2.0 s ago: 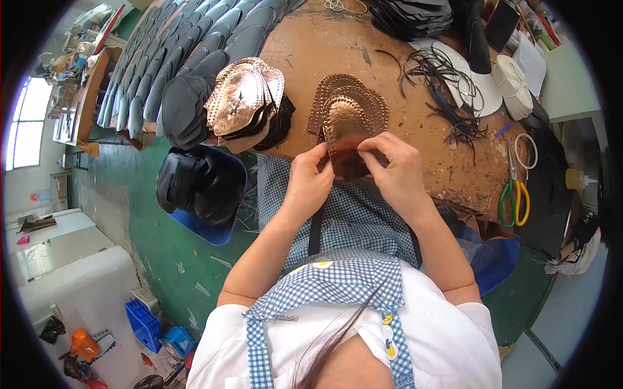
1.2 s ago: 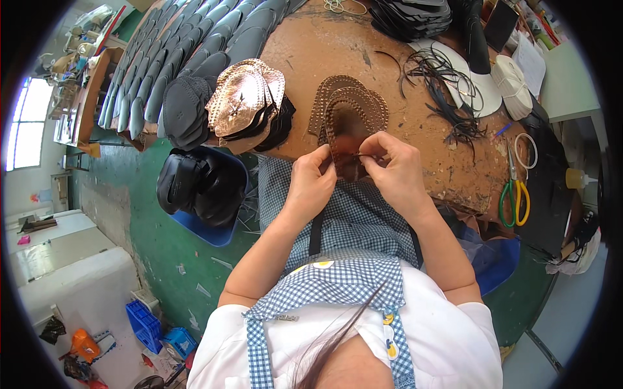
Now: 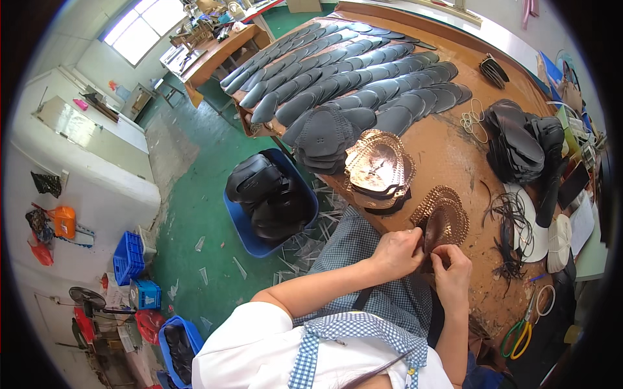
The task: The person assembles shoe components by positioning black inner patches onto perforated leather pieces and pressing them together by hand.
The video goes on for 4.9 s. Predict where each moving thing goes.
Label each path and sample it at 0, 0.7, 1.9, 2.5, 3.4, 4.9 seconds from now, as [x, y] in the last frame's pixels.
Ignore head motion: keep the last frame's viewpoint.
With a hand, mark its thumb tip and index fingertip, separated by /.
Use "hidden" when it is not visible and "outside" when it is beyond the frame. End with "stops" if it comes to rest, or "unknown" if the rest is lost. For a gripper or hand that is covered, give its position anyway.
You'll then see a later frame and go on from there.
bronze perforated leather piece: [437, 236] [432, 245] [429, 234] [434, 252] [436, 267] [423, 225]
left hand: [420, 247]/[415, 240] [426, 269]/[428, 254] [422, 246]/[424, 232] [431, 250]/[433, 248] [431, 264]/[431, 261] [415, 231]/[415, 221]
right hand: [437, 256]/[439, 253] [442, 254]/[441, 254] [433, 246]/[433, 245] [437, 253]/[439, 254] [442, 261]/[446, 255] [440, 247]/[444, 234]

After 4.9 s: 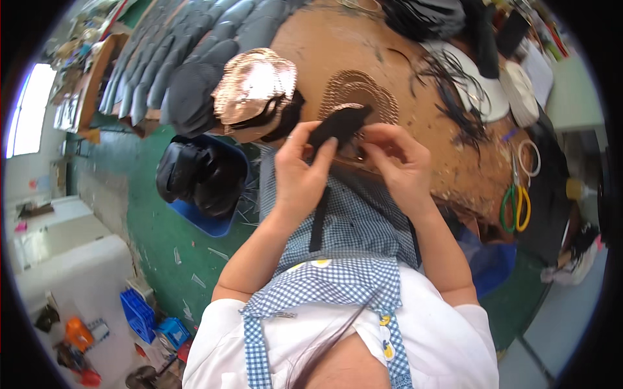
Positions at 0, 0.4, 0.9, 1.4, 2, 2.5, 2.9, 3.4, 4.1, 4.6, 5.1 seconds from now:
bronze perforated leather piece: [340, 129] [350, 135] [347, 137] [350, 137] [350, 137] [366, 142] [373, 142] [388, 137] [387, 146] [376, 137] [373, 141]
thin leather lace strip: hidden [353, 150] [351, 153] [353, 155] [356, 154] [371, 159] [381, 143] [380, 148] [378, 155] [376, 158] [374, 161]
left hand: [333, 141]/[328, 130] [347, 149]/[346, 137] [341, 151]/[341, 140] [343, 151]/[345, 139] [344, 152]/[348, 133] [358, 150]/[366, 143] [358, 145]/[358, 139] [388, 176]/[373, 142] [362, 172]/[368, 166] [353, 163]/[354, 155] [361, 151]/[361, 142]
right hand: [373, 145]/[371, 129] [362, 152]/[357, 140] [358, 152]/[358, 150] [359, 151]/[360, 150] [360, 147]/[361, 145] [374, 150]/[376, 150] [378, 151]/[381, 148] [406, 139]/[398, 132] [391, 159]/[377, 160] [373, 160]/[374, 154] [379, 160]/[376, 153]

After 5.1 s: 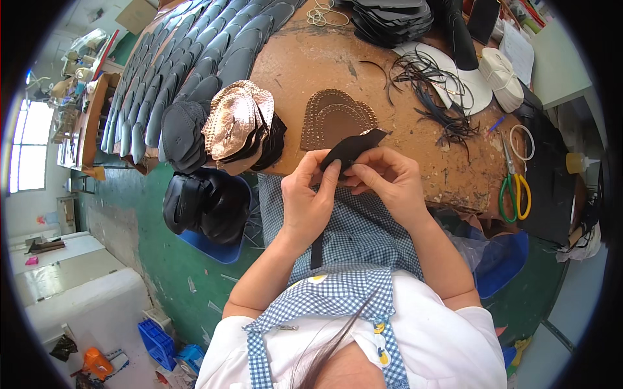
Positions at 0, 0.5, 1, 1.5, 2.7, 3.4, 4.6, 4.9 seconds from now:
bronze perforated leather piece: [349, 153] [351, 153] [359, 163] [357, 169] [328, 146] [326, 148] [347, 149] [340, 147]

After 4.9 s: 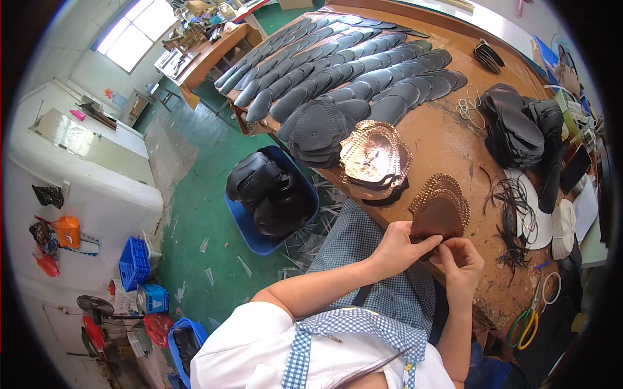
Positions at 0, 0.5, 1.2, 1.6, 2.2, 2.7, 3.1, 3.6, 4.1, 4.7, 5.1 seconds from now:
bronze perforated leather piece: [437, 225] [424, 218] [421, 223] [421, 225] [422, 230] [420, 233] [425, 229] [421, 223] [437, 232] [435, 237] [448, 231]
left hand: [437, 239]/[439, 233] [428, 235]/[429, 236] [427, 240]/[431, 236] [426, 241]/[430, 236] [428, 232]/[432, 230] [429, 234]/[431, 232] [430, 236]/[433, 237] [432, 230]/[433, 224] [432, 239]/[432, 229] [428, 233]/[425, 228] [432, 241]/[426, 238]
right hand: [443, 246]/[444, 244] [435, 249]/[434, 244] [438, 249]/[438, 246] [440, 247]/[440, 245] [441, 252]/[446, 244] [434, 255]/[443, 252] [430, 253]/[440, 246] [443, 255]/[447, 247] [448, 249]/[450, 240] [440, 250]/[442, 240] [452, 245]/[452, 237]

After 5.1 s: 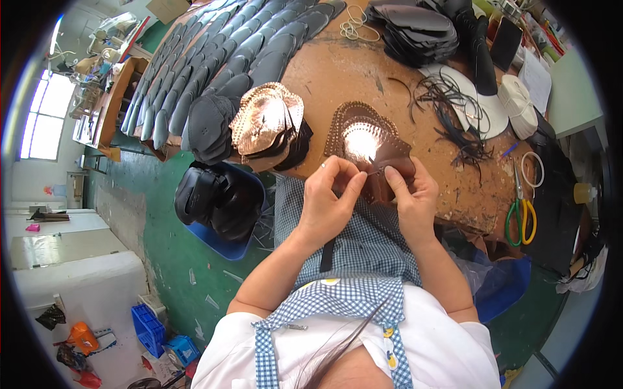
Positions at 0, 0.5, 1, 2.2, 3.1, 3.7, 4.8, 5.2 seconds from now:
bronze perforated leather piece: [378, 159] [338, 115] [263, 122] stops
bronze perforated leather piece: hidden [368, 158] [368, 158] [368, 158] [374, 157] [377, 148] stops
thin leather lace strip: [374, 172] [318, 150] [264, 131] [264, 131] [264, 131] hidden hidden hidden
thin dark leather lace strip: [409, 91] [409, 91] [409, 91] [401, 90] [378, 169] hidden hidden hidden
left hand: [362, 178]/[354, 177] [319, 142]/[314, 136] [333, 154]/[325, 137] [354, 172]/[331, 139] [361, 172]/[349, 158] [357, 162]/[363, 165] [358, 169]/[349, 167] [378, 164]/[370, 167]
right hand: [386, 172]/[384, 164] [401, 159]/[402, 145] [458, 134]/[461, 124] [399, 82]/[402, 78] [388, 174]/[389, 170] [380, 172]/[380, 167] [382, 170]/[383, 167] [382, 165]/[387, 162]

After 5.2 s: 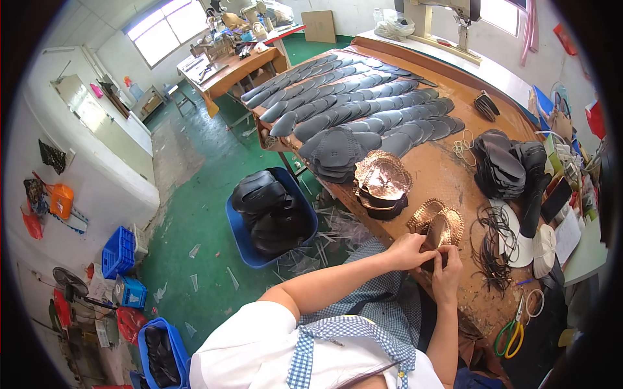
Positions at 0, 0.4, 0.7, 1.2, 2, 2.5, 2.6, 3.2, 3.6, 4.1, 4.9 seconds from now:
bronze perforated leather piece: [439, 239] [438, 241] [438, 243] [438, 242] [444, 247] [428, 243] [426, 239] [422, 242] [427, 251] [435, 267] [433, 260]
left hand: [435, 250]/[426, 252] [429, 253]/[427, 253] [429, 254]/[427, 252] [431, 250]/[432, 248] [433, 266]/[430, 264] [429, 259]/[432, 259] [427, 258]/[430, 257] [425, 254]/[426, 251] [424, 254]/[431, 243] [432, 249]/[435, 249] [437, 267]/[437, 252]

